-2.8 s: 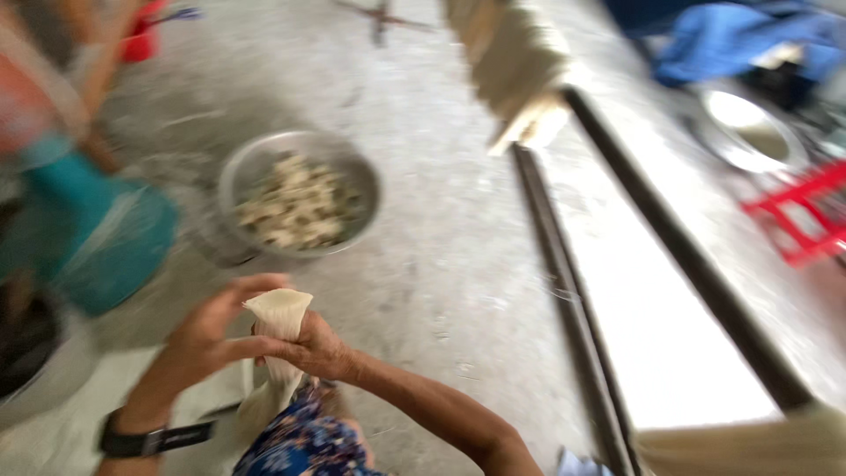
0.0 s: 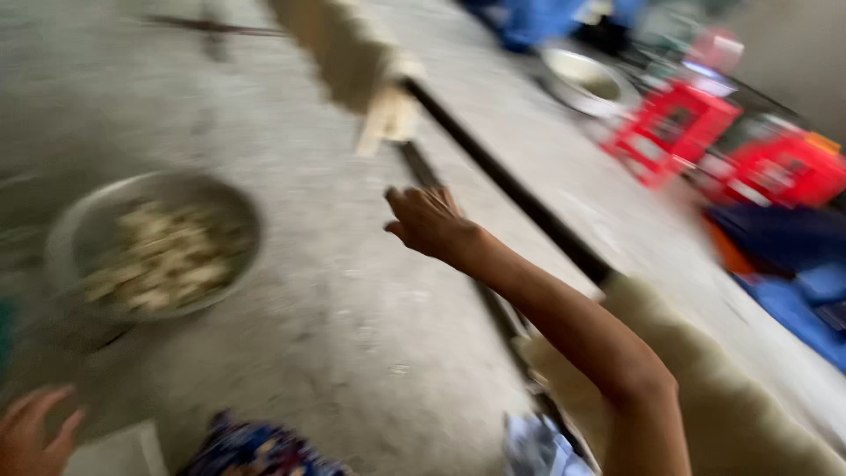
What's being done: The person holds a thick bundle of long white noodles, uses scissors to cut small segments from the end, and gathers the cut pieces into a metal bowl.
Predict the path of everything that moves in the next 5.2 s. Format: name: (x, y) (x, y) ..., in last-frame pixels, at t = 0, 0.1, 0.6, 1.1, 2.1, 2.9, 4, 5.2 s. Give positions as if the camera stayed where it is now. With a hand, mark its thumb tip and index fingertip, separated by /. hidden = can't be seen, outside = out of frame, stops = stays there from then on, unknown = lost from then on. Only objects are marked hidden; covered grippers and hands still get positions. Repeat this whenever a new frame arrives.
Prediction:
left hand: (90, 407)/(76, 377) (38, 437)/(26, 416) unknown
right hand: (389, 232)/(402, 212) (323, 255)/(333, 232) outside outside outside outside outside outside

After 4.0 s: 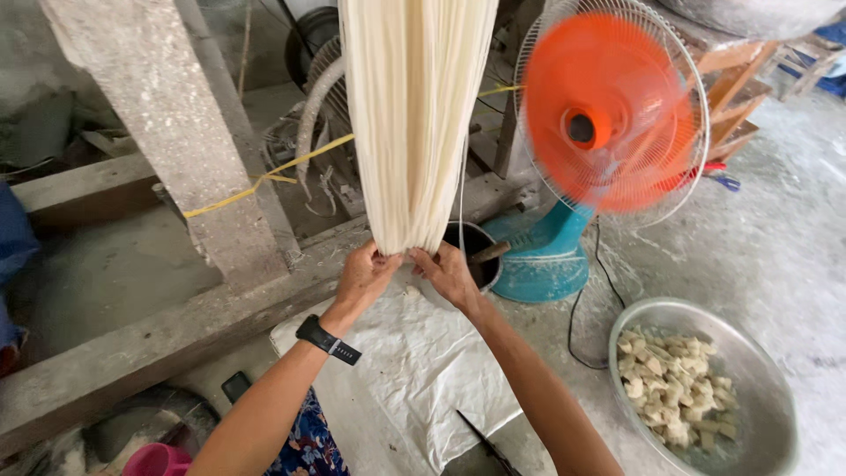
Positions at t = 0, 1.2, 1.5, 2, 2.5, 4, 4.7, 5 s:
thick bundle of long white noodles: (412, 126) (491, 136) (490, 132) (474, 112) (470, 121) (458, 130) (468, 131) (463, 136)
left hand: (406, 260)/(396, 249) (397, 272)/(387, 260) (401, 270)/(390, 262) (402, 274)/(392, 272) (405, 276)/(391, 271) (403, 282)/(389, 282) (404, 279)/(393, 276) (400, 284)/(389, 286)
right hand: (409, 254)/(415, 266) (409, 256)/(422, 267) (409, 261)/(421, 272) (413, 267)/(418, 261) (411, 265)/(427, 270) (411, 269)/(422, 272) (413, 276)/(426, 275) (413, 281)/(427, 273)

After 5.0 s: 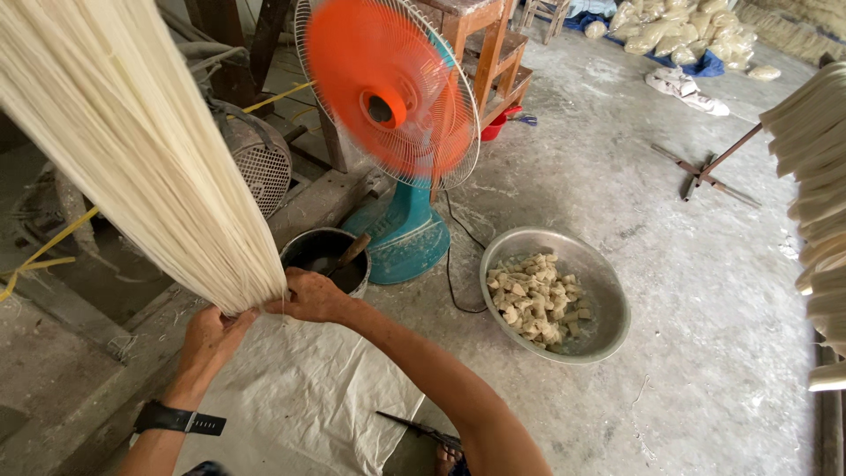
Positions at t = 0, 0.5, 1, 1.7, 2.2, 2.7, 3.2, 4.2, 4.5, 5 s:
thick bundle of long white noodles: (152, 159) (191, 166) (193, 167) (198, 159) (201, 159) (197, 163) (206, 164) (210, 175) (215, 179) (199, 177)
left hand: (251, 321)/(241, 328) (253, 313)/(246, 306) (260, 317)/(251, 312) (263, 314)/(256, 310) (264, 316)/(256, 314) (266, 319)/(261, 312) (269, 323)/(262, 315) (273, 329)/(260, 325) (271, 332)/(258, 320) (268, 332)/(254, 335)
right hand: (257, 314)/(275, 298) (260, 312)/(279, 296) (260, 317)/(274, 302) (262, 317)/(277, 304) (265, 316)/(278, 303) (265, 319)/(280, 307) (272, 318)/(284, 307) (272, 326)/(289, 310) (290, 334)/(289, 310) (254, 319)/(270, 303)

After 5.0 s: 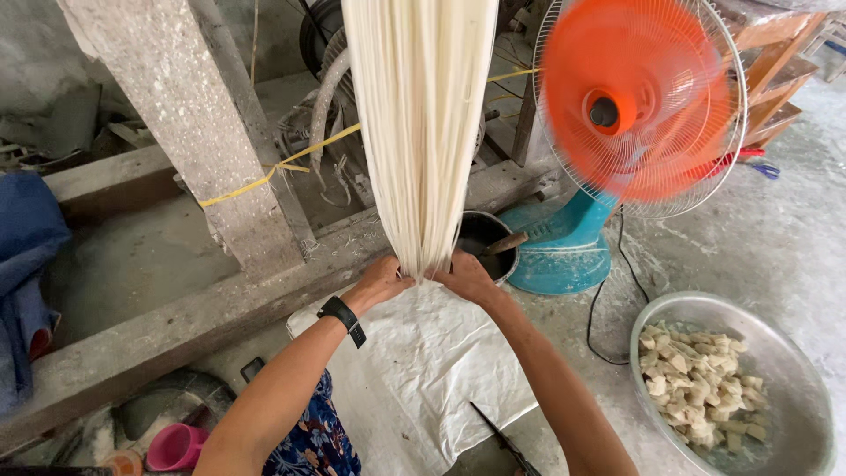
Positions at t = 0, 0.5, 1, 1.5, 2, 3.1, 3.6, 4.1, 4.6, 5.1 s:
thick bundle of long white noodles: (420, 135) (413, 136) (418, 140) (426, 144) (425, 147) (421, 152) (417, 150) (425, 150) (428, 142) (427, 139)
left hand: (421, 286)/(408, 283) (417, 288)/(404, 285) (421, 291)/(416, 273) (419, 297)/(414, 270) (419, 298)/(411, 273) (418, 304)/(405, 295) (421, 305)/(410, 288) (421, 306)/(407, 288) (414, 309)/(398, 302) (413, 314)/(397, 305)
right hand: (417, 271)/(431, 262) (421, 279)/(440, 279) (426, 278)/(437, 273) (424, 278)/(436, 268) (421, 282)/(436, 286) (421, 289)/(438, 291) (420, 293)/(436, 296) (418, 302)/(434, 292) (413, 298)/(421, 300) (418, 302)/(424, 298)

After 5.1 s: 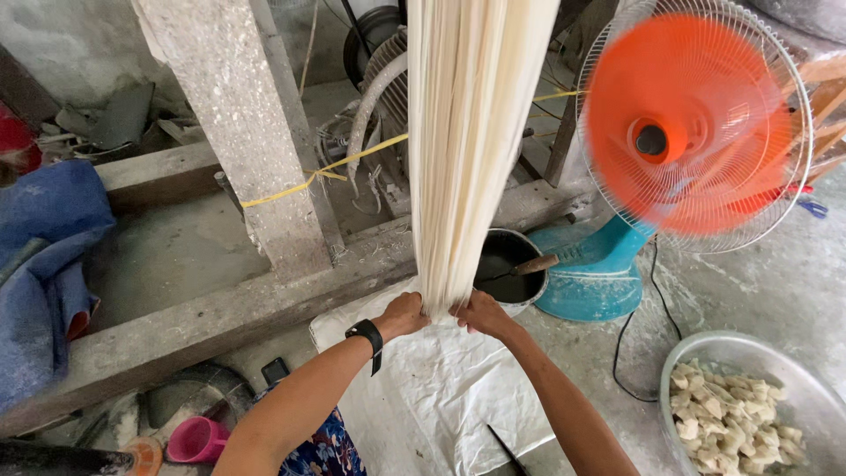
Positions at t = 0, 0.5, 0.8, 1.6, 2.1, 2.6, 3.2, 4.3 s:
thick bundle of long white noodles: (467, 153) (471, 152) (478, 151) (475, 152) (458, 163) (461, 167) (465, 172) (454, 178)
left hand: (439, 327)/(423, 316) (435, 328)/(422, 317) (436, 332)/(422, 318) (433, 333)/(422, 324) (433, 339)/(419, 328) (438, 340)/(423, 325) (435, 342)/(426, 332) (434, 346)/(424, 343)
right hand: (445, 315)/(451, 311) (446, 318)/(451, 317) (443, 321)/(453, 325) (441, 323)/(461, 338) (435, 319)/(458, 325) (441, 324)/(464, 324) (442, 331)/(462, 329) (439, 337)/(462, 330)

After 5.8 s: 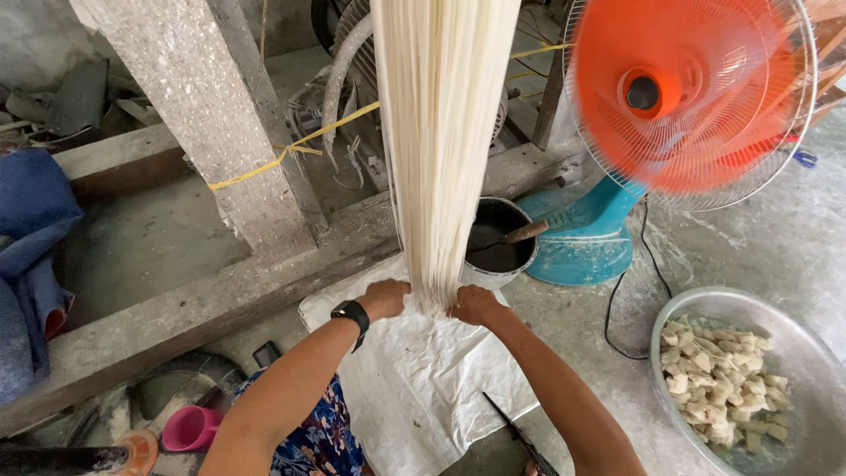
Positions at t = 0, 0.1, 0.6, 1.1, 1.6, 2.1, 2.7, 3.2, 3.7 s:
thick bundle of long white noodles: (439, 153) (433, 155) (457, 148) (465, 141) (454, 123) (458, 129) (451, 149) (456, 151) (456, 156)
left hand: (409, 313)/(414, 297) (402, 289)/(407, 276) (382, 170)/(412, 184) (441, 184)/(463, 180) (400, 186)/(434, 172) (451, 240)/(452, 226) (448, 230)/(446, 231) (447, 239)/(447, 233) (442, 239)/(437, 237)
right hand: (441, 317)/(458, 309) (444, 317)/(458, 309) (449, 319)/(463, 312) (465, 327)/(475, 313) (500, 195)/(484, 179) (447, 212)/(457, 180) (479, 207)/(476, 210) (479, 213)/(475, 209) (453, 231)/(461, 212)

